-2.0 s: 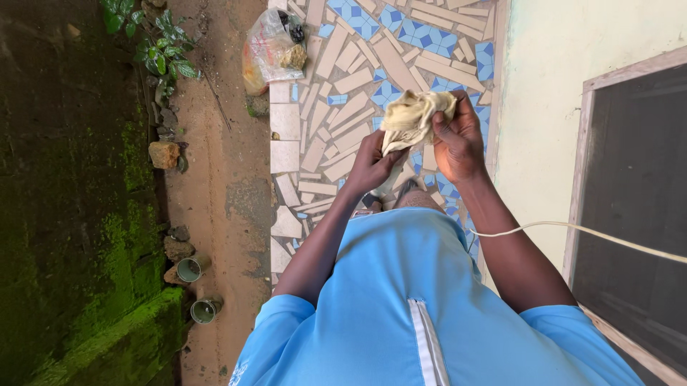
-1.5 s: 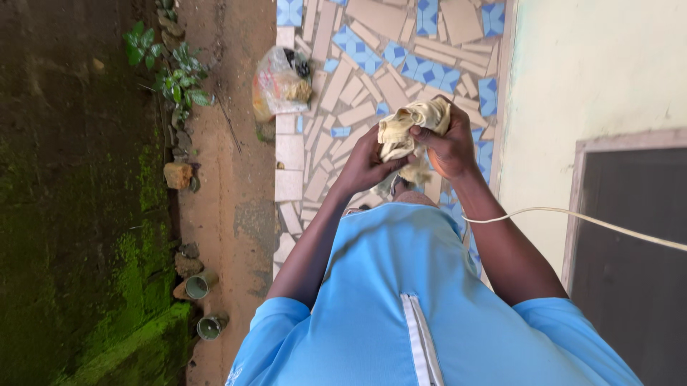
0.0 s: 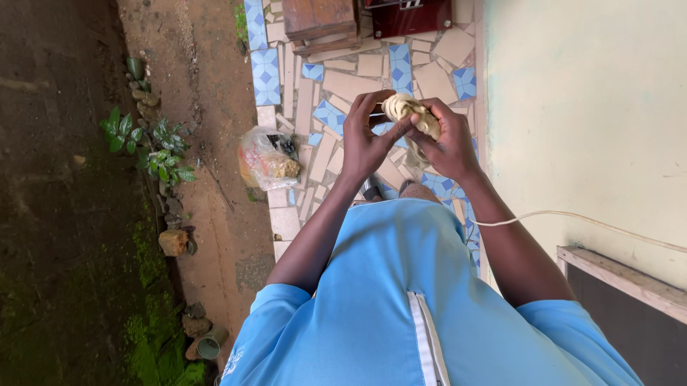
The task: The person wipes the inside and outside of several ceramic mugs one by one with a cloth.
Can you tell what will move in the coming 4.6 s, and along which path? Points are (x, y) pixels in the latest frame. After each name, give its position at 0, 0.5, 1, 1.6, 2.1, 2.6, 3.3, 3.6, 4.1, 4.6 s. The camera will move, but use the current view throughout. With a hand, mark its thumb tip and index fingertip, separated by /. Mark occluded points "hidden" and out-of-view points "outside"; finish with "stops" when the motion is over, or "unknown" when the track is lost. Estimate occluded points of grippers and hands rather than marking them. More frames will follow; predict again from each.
pale yellow cloth: (411, 114) (392, 37) outside outside outside outside outside outside outside outside
left hand: (415, 120)/(394, 92) (390, 35)/(382, 16) outside outside outside outside outside outside outside outside
right hand: (404, 126)/(412, 110) (384, 61)/(390, 9) outside outside outside outside outside outside outside outside

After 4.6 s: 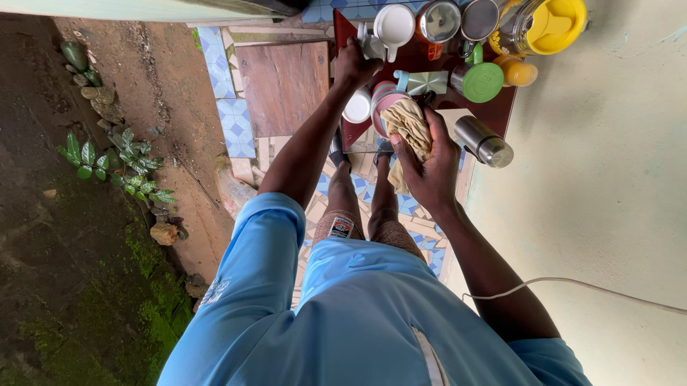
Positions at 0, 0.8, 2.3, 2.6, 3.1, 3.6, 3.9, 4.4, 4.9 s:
pale yellow cloth: (407, 128) (392, 216) outside outside outside outside outside outside outside
white ceramic mug with red heart print: (371, 47) (338, 173) (329, 359) outside outside (274, 380) outside (255, 368) outside
left hand: (381, 65)/(358, 44) (321, 204)/(331, 142) outside/(276, 276) outside/(303, 360) outside/(286, 359) outside/(211, 309) outside/(219, 327) outside/(193, 304) outside/(244, 324)
right hand: (393, 136)/(415, 107) (383, 225)/(399, 193) outside outside outside outside outside outside outside

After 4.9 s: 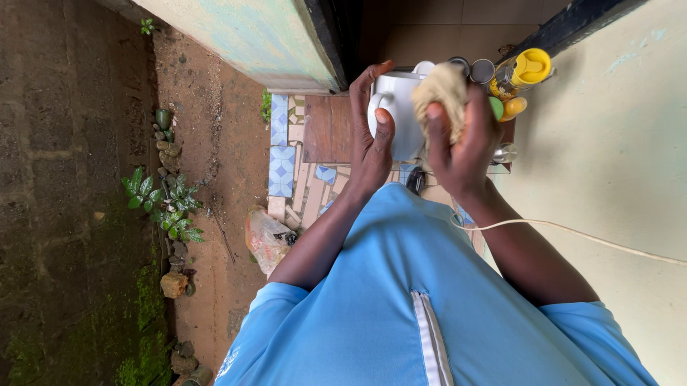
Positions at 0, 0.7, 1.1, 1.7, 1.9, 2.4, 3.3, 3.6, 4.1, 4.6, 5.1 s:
pale yellow cloth: (440, 99) (416, 129) (416, 151) (413, 124) (450, 94) (424, 124) (411, 128) (451, 102) (413, 128) (448, 97) (454, 94)
white ceramic mug with red heart print: (401, 114) (406, 110) (405, 96) (404, 97) (405, 114) (389, 96) (394, 95) (404, 110) (392, 103) (398, 113) (400, 112)
left hand: (385, 115)/(376, 70) (382, 116)/(390, 78) (358, 98)/(376, 62) (378, 92)/(388, 71) (386, 102)/(395, 74) (357, 84)/(355, 56) (366, 86)/(362, 58) (375, 118)/(374, 67) (383, 104)/(378, 70) (381, 108)/(384, 71) (367, 110)/(382, 87)
right hand: (436, 102)/(452, 87) (405, 136)/(422, 116) (406, 157)/(425, 145) (412, 129)/(431, 113) (447, 92)/(466, 80) (423, 131)/(448, 95) (405, 132)/(436, 100) (435, 104)/(457, 80) (402, 131)/(429, 114) (446, 94)/(453, 87) (441, 98)/(465, 76)

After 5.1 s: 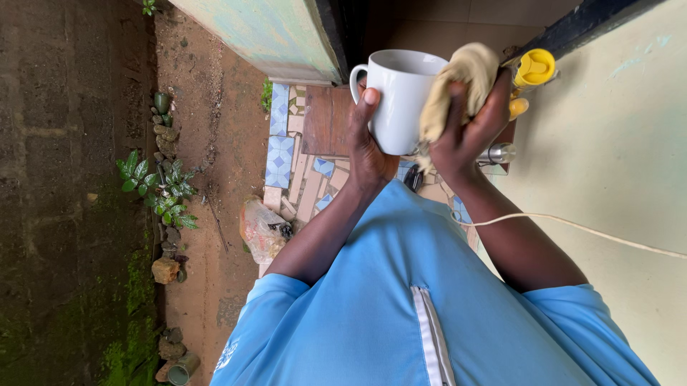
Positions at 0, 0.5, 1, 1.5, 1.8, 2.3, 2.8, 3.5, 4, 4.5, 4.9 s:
pale yellow cloth: (457, 86) (399, 117) (406, 107) (432, 113) (423, 117) (457, 57) (427, 110) (427, 112) (463, 72) (433, 111) (437, 112)
white ceramic mug with red heart print: (401, 102) (391, 81) (391, 87) (390, 96) (393, 92) (412, 108) (401, 106) (397, 101) (418, 121) (402, 101) (407, 106)
left hand: (369, 97)/(385, 75) (372, 84)/(361, 78) (366, 79)/(365, 75) (341, 71)/(388, 63) (347, 76)/(370, 65) (380, 97)/(400, 63) (396, 99)/(401, 69) (400, 100)/(391, 68) (411, 140)/(423, 77) (398, 94)/(398, 52) (411, 102)/(405, 60)
right hand: (444, 89)/(469, 69) (392, 117)/(401, 87) (403, 109)/(420, 73) (434, 107)/(452, 73) (420, 129)/(456, 75) (470, 71)/(471, 31) (411, 128)/(422, 83) (418, 127)/(439, 83) (485, 77)/(467, 49) (429, 122)/(450, 77) (431, 128)/(460, 84)

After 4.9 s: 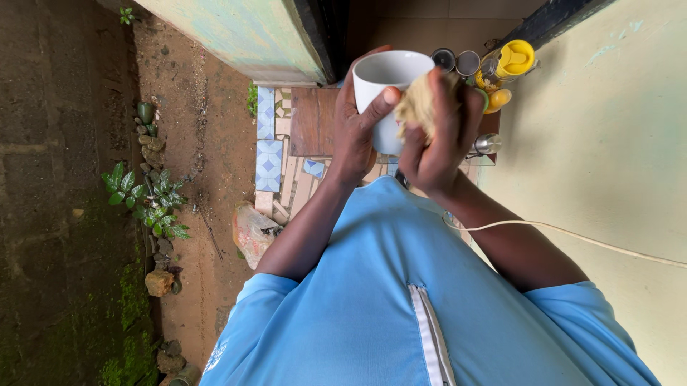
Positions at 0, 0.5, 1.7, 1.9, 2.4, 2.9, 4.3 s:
pale yellow cloth: (421, 104) (452, 70) (421, 108) (413, 123) (415, 122) (449, 111) (451, 136)
white ceramic mug with red heart print: (391, 100) (400, 94) (380, 87) (369, 81) (369, 71) (391, 97) (400, 99)
left hand: (394, 95)/(387, 54) (384, 95)/(393, 54) (379, 98)/(390, 61) (349, 79)/(377, 56) (341, 61)/(378, 39) (363, 78)/(401, 65) (393, 102)/(406, 46)
right hand: (416, 121)/(441, 75) (455, 77)/(468, 39) (419, 117)/(430, 76) (409, 124)/(419, 89) (414, 120)/(429, 88) (456, 108)/(468, 69) (464, 79)/(472, 56)

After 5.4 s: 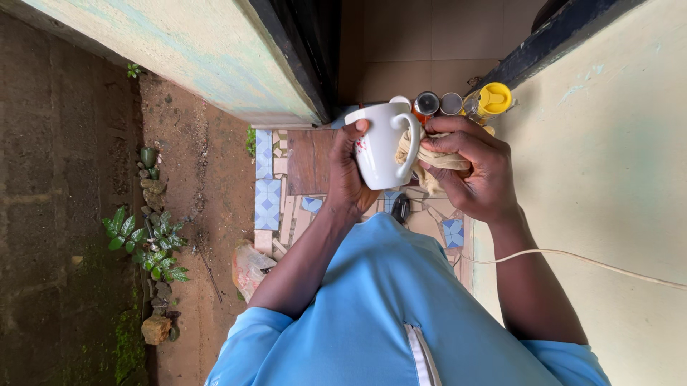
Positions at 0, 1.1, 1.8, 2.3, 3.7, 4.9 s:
pale yellow cloth: (432, 155) (404, 130) (416, 113) (416, 126) (391, 156) (422, 144)
left hand: (361, 123)/(395, 113) (339, 134)/(366, 111) (342, 126)/(361, 94) (361, 133)/(362, 95) (343, 120)/(382, 112) (361, 131)/(395, 122)
right hand: (424, 162)/(427, 145) (413, 118)/(418, 83) (427, 107)/(429, 75) (418, 125)/(427, 91) (379, 169)/(371, 145) (411, 155)/(413, 125)

